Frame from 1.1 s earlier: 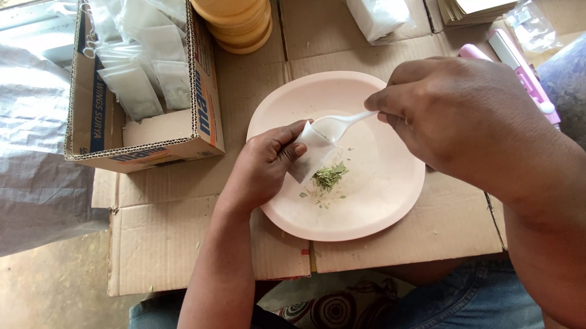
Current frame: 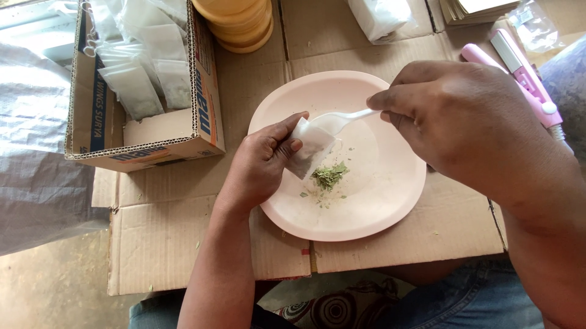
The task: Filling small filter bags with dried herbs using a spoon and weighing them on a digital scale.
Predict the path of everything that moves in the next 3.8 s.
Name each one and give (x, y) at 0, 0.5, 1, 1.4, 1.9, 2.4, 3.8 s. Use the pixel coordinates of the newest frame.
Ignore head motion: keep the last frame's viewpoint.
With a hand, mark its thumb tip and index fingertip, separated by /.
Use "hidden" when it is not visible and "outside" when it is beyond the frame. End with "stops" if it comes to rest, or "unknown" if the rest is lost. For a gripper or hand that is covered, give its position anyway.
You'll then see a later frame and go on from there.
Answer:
white plastic spoon: (346, 118) (357, 119) (353, 123) (350, 127) (345, 131) stops
small white filter bag: (309, 149) (290, 131) (311, 132) (313, 130) (445, 97) (448, 110) (443, 111)
left hand: (296, 142)/(305, 115) (274, 119)/(276, 115) (298, 128)/(301, 124) (298, 127)/(299, 118) (305, 130)/(305, 118) (302, 128)/(302, 120) (291, 122)/(292, 116)
right hand: (383, 111)/(373, 106) (389, 114)/(386, 104) (326, 122)/(327, 118) (331, 118)/(330, 117) (479, 72)/(479, 68) (471, 85)/(468, 79) (483, 69)/(482, 67)

